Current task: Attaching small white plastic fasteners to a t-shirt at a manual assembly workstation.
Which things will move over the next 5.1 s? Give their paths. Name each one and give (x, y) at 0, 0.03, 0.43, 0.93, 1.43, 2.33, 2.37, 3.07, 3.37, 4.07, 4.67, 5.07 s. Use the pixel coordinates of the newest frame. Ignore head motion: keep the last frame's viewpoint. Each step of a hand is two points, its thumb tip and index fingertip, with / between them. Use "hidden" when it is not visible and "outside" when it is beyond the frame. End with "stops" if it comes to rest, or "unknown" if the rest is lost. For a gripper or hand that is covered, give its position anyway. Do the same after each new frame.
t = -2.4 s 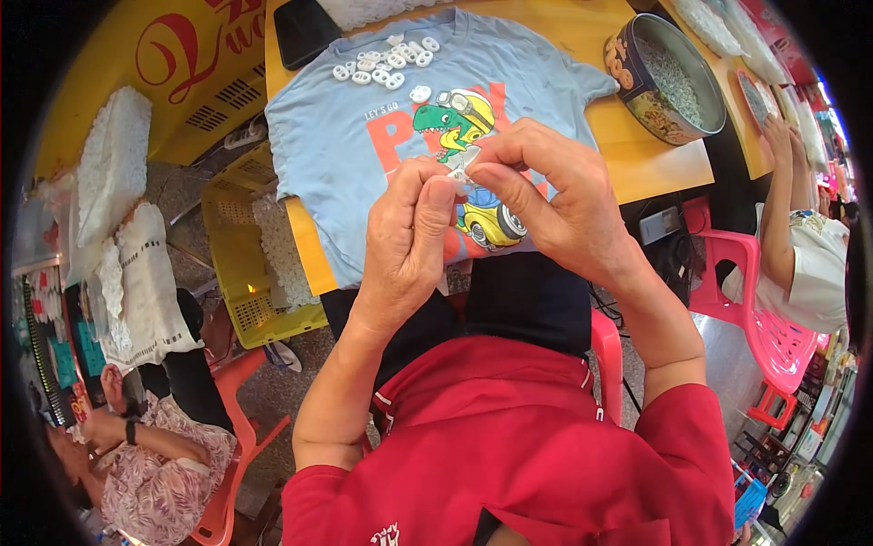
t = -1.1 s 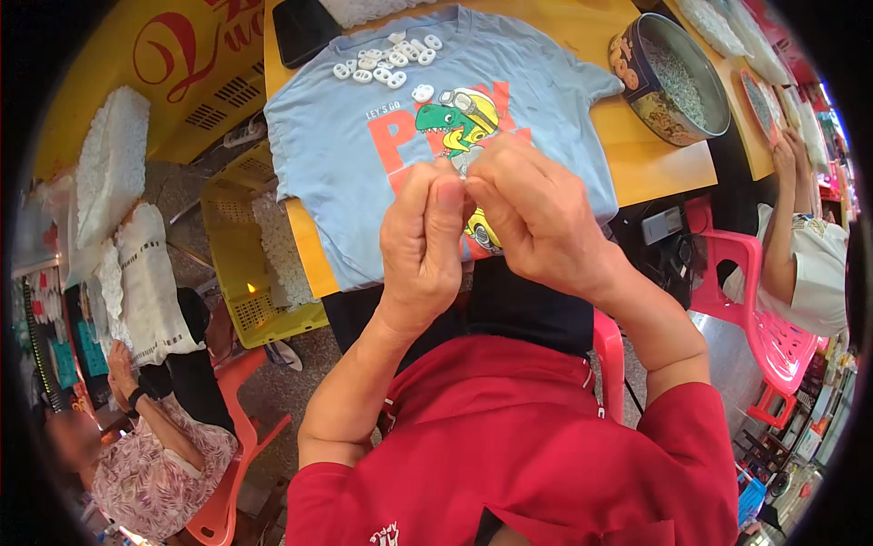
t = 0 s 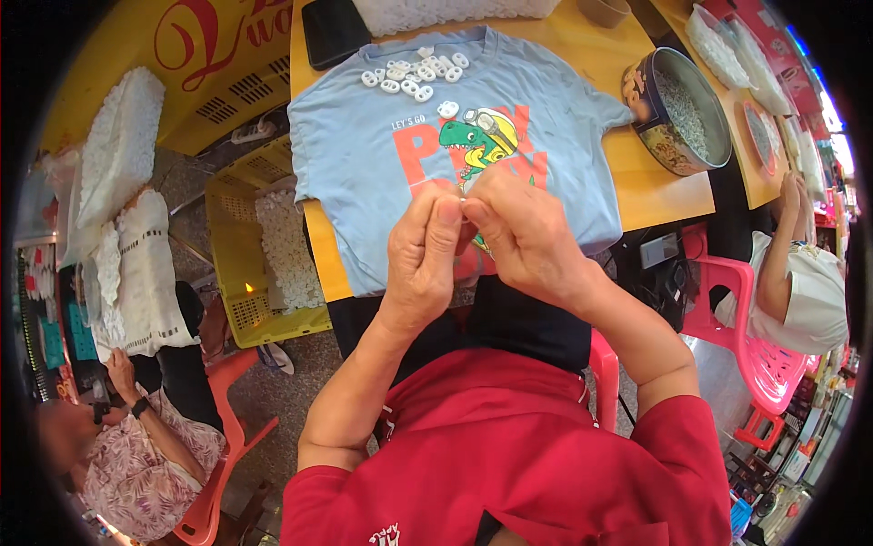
small white plastic fastener insert: (462, 201) (458, 197) (398, 185) (404, 187) (396, 190) (432, 199) (433, 199) (448, 200) (347, 162) (357, 165) (451, 205) (441, 203)
white oval plastic fastener housing: hidden hidden hidden (426, 94) (440, 160) (450, 179) (451, 179) (444, 164) hidden hidden (481, 175) (478, 178)
left hand: (453, 204)/(468, 223) (447, 199)/(463, 218) (386, 182)/(403, 194) (390, 184)/(403, 189) (378, 186)/(395, 190) (409, 193)/(423, 203) (410, 193)/(423, 202) (432, 197)/(444, 196) (336, 158)/(352, 162) (337, 161)/(358, 172) (437, 203)/(442, 204) (426, 197)/(433, 202)
right hand: (470, 211)/(477, 214) (467, 208)/(473, 211) (465, 114)/(468, 106) (435, 93)/(436, 78) (457, 150)/(435, 143) (483, 178)/(454, 164) (483, 178)/(454, 164) (482, 174)/(463, 159) (489, 137)/(474, 125) (477, 247)/(479, 233) (508, 171)/(482, 164) (505, 175)/(471, 160)

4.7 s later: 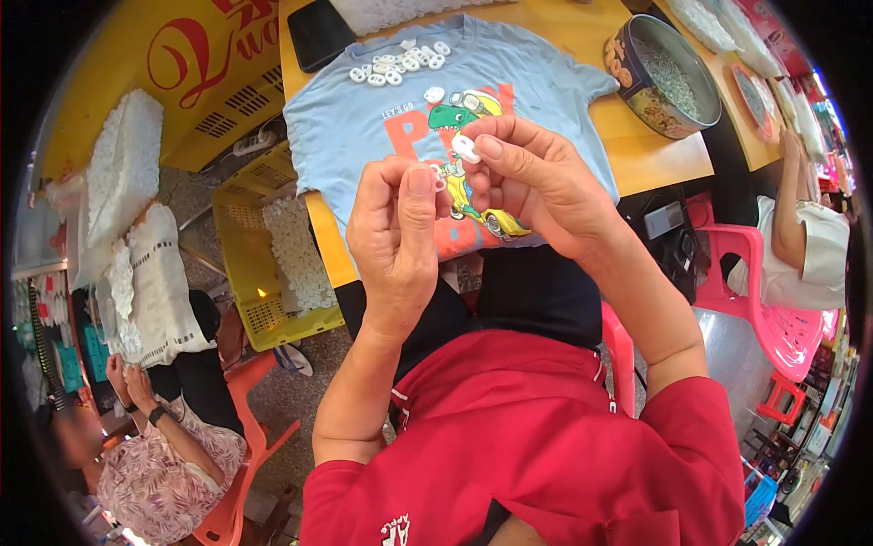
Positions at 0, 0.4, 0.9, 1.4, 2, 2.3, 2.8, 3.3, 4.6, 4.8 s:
small white plastic fastener insert: (438, 177) (428, 176) (424, 171) (424, 172) (402, 175) (400, 177) (402, 173) (420, 175) stops
white oval plastic fastener housing: (465, 147) (462, 151) (453, 151) (442, 158) (414, 165) (415, 167) (451, 132) (452, 145) (444, 152) (444, 156)
left hand: (423, 176)/(430, 178) (413, 172)/(421, 177) (407, 170)/(420, 177) (409, 170)/(418, 177) (387, 176)/(397, 188) (385, 177)/(398, 186) (377, 171)/(399, 169) (397, 174)/(415, 182) (410, 170)/(416, 178) (409, 170)/(415, 178)
right hand: (489, 140)/(465, 138) (486, 143)/(454, 135) (474, 154)/(452, 134) (462, 163)/(444, 140) (437, 173)/(421, 141) (436, 185)/(417, 144) (467, 144)/(440, 112) (465, 147)/(437, 138) (461, 156)/(438, 138) (462, 161)/(438, 140)

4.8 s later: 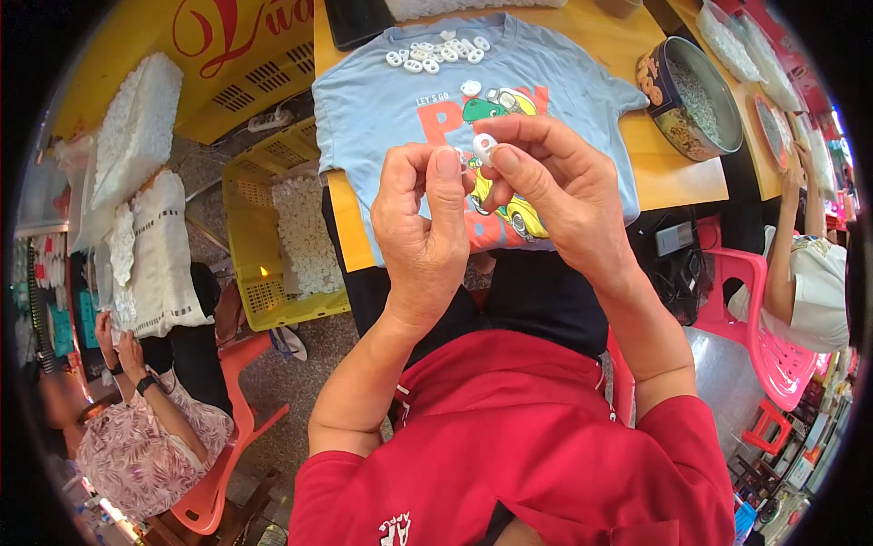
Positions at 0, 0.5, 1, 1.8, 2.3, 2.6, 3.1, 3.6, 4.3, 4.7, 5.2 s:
small white plastic fastener insert: (462, 161) (463, 162) (462, 163) (444, 162) (432, 167) (412, 171) (435, 190) hidden hidden hidden hidden
white oval plastic fastener housing: (486, 147) (484, 147) (478, 149) (450, 151) (437, 156) (417, 162) (436, 173) (436, 187) (251, 315) hidden hidden
left hand: (448, 157)/(451, 166) (448, 158)/(451, 167) (445, 158)/(450, 172) (435, 154)/(439, 175) (417, 162)/(426, 181) (397, 174)/(408, 182) (409, 179)/(479, 117) (408, 206)/(472, 136) (471, 172)/(478, 142) (446, 146)/(484, 138) (471, 155)/(497, 142)
right hand: (505, 154)/(481, 131) (501, 155)/(478, 133) (496, 157)/(476, 134) (468, 163)/(448, 140) (454, 168)/(441, 146) (435, 175)/(423, 151) (462, 177)/(434, 153) (457, 193)/(437, 170) (318, 197)/(293, 173) (467, 35)/(466, 29) (412, 49)/(412, 43)

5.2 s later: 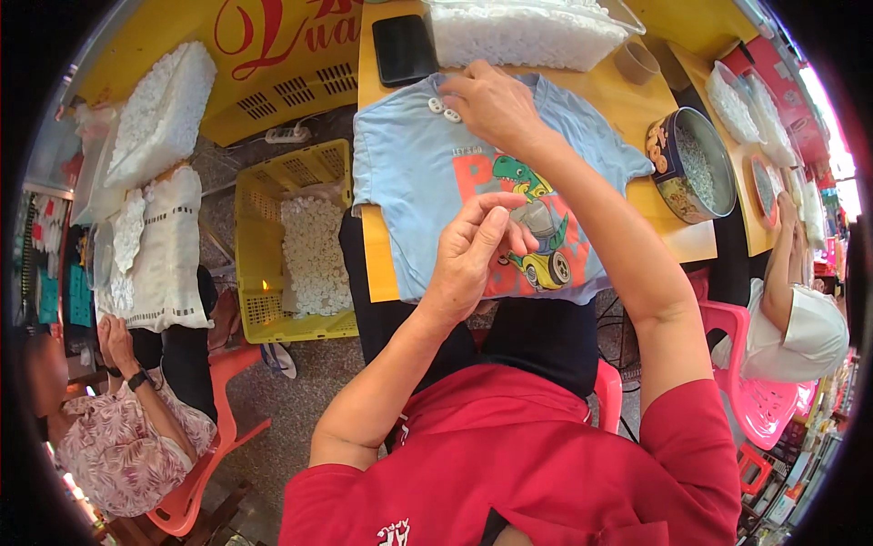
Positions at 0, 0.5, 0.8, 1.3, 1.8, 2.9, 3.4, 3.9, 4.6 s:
small white plastic fastener insert: hidden hidden (463, 99) (505, 207) (509, 224) (515, 214) (526, 223) (522, 222) (513, 215)
left hand: (500, 210)/(522, 200) (505, 216)/(527, 206) (495, 209)/(516, 199) (498, 216)/(498, 207) (503, 230)/(502, 220) (509, 220)/(510, 213) (521, 232)/(520, 223) (520, 234)/(515, 225) (508, 219)/(508, 214)
right hand: (450, 97)/(450, 90) (444, 102)/(443, 97) (472, 105)/(472, 100) (517, 219)/(510, 207) (544, 233)/(540, 220) (566, 208)/(556, 200) (557, 226)/(538, 198) (544, 232)/(538, 201) (543, 220)/(527, 207)

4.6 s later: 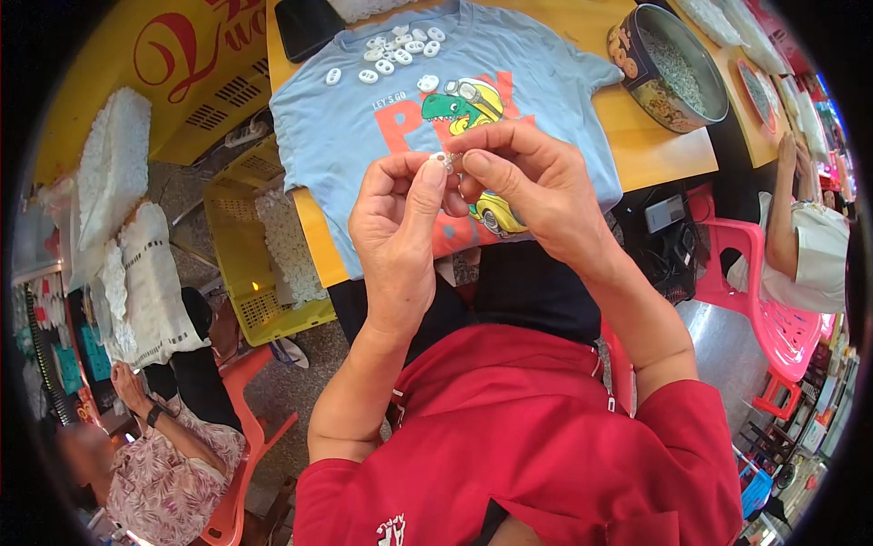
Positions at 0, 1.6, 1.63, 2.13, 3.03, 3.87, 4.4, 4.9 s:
small white plastic fastener insert: (441, 160) (451, 193) (451, 193) (440, 171) (478, 201) (405, 157) (397, 153) (397, 153)
white oval plastic fastener housing: (428, 83) (428, 83) (428, 83) (428, 83) (428, 83) (429, 84) (439, 66) (447, 85)
left hand: (434, 166)/(436, 159) (431, 185)/(448, 207) (430, 185)/(448, 206) (421, 160)/(440, 187) (455, 195)/(468, 221) (392, 154)/(414, 179) (381, 152)/(407, 169) (383, 151)/(405, 160)
right hand: (475, 157)/(456, 146) (466, 196)/(475, 193) (465, 196)/(472, 194) (457, 174)/(461, 177) (491, 203)/(501, 202) (441, 91)/(439, 85) (439, 59)/(431, 67) (457, 76)/(437, 83)

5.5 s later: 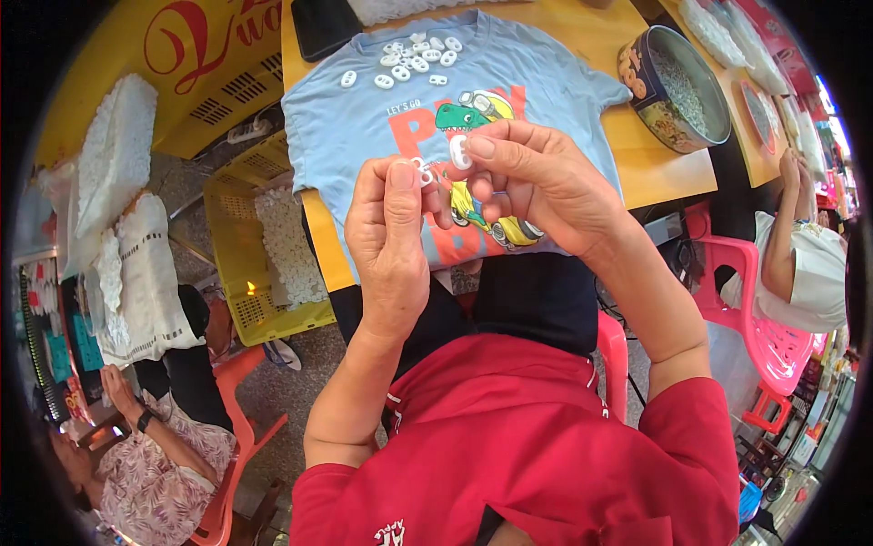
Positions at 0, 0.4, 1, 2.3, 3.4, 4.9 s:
small white plastic fastener insert: (423, 172) (423, 174) (439, 177) (417, 182) (414, 199) (397, 142)
white oval plastic fastener housing: (461, 152) (458, 168) (461, 163) (428, 178) (421, 187) (403, 133)
left hand: (402, 170)/(425, 177) (401, 172)/(424, 179) (419, 173)/(436, 188) (403, 184)/(418, 213) (362, 214)/(400, 183) (393, 163)/(413, 118)
right hand: (482, 138)/(463, 147) (483, 162)/(462, 147) (485, 166)/(468, 147) (446, 193)/(435, 163) (449, 184)/(427, 170) (423, 138)/(406, 126)

